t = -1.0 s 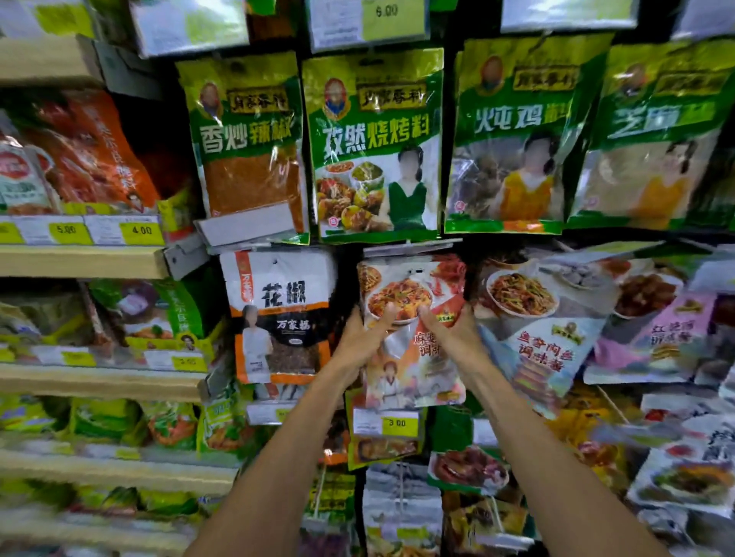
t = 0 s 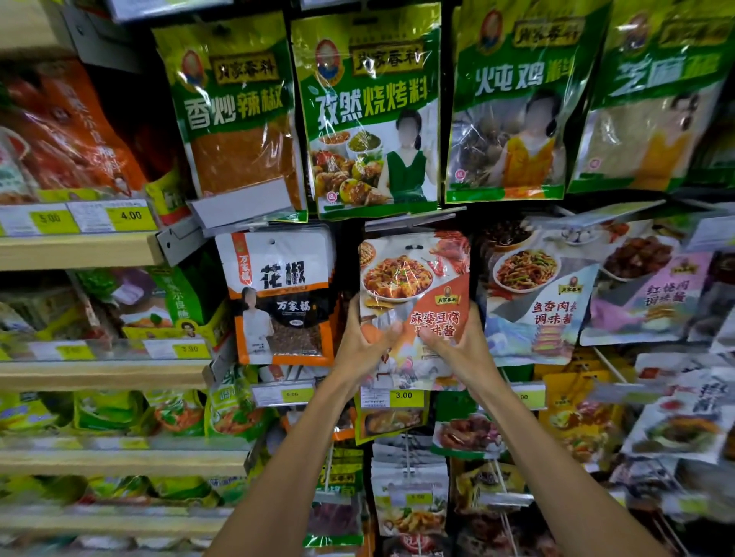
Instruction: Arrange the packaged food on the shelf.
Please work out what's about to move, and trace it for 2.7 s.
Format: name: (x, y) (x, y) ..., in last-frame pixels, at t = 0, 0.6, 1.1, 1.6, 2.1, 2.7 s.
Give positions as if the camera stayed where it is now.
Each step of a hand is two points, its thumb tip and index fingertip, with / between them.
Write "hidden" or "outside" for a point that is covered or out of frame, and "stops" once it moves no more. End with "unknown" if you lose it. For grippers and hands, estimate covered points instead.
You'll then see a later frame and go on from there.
left hand: (403, 320)/(365, 285) (391, 329)/(381, 307) outside outside/(730, 70) outside/(663, 90) outside/(707, 68)
right hand: (417, 329)/(449, 292) (478, 318)/(487, 296) outside outside outside outside

